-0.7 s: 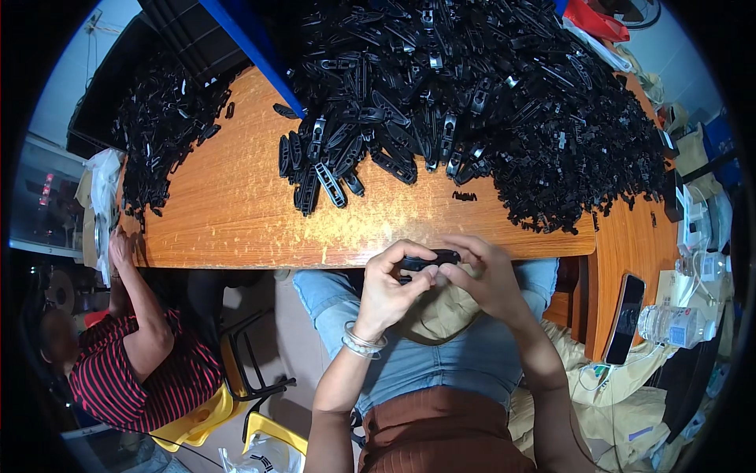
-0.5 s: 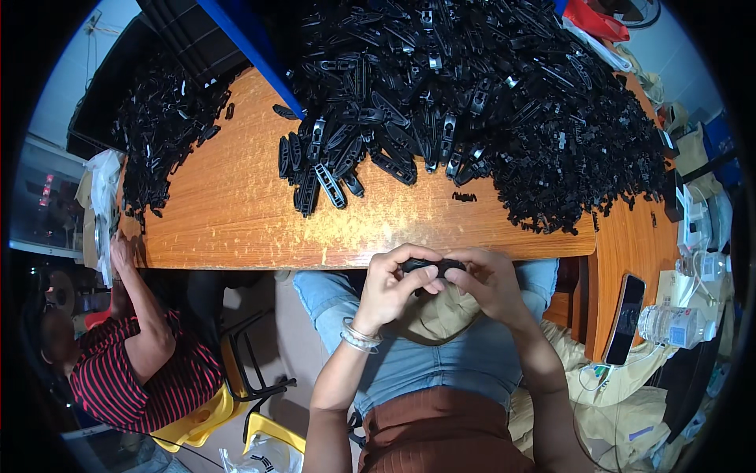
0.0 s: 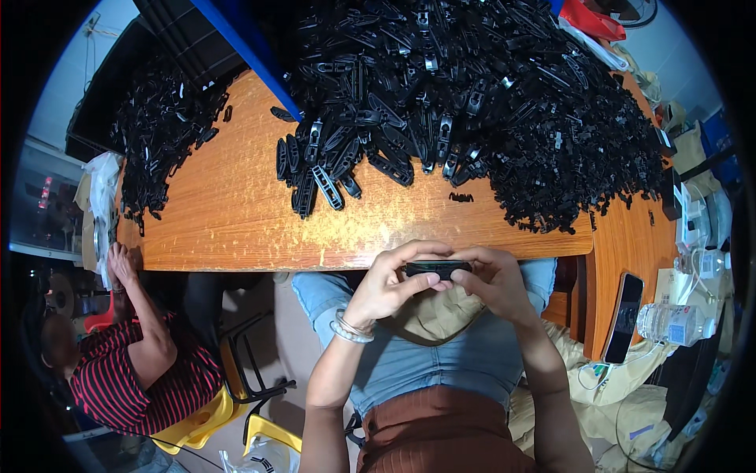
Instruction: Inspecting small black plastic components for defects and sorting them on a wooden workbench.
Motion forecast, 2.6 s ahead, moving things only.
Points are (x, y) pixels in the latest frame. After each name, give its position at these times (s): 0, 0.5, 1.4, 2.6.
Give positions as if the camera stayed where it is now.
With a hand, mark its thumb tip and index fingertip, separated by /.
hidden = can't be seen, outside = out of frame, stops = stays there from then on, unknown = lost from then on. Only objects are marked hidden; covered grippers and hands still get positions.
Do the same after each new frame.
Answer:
long black plastic clip: (390, 168) (393, 168) (422, 244) hidden
left hand: (437, 280)/(446, 251) (385, 189)/(384, 166) (430, 253)/(428, 234) (285, 124)/(290, 124)
right hand: (452, 275)/(447, 262) (458, 225)/(456, 214) (447, 241)/(447, 229) (419, 248)/(414, 214)

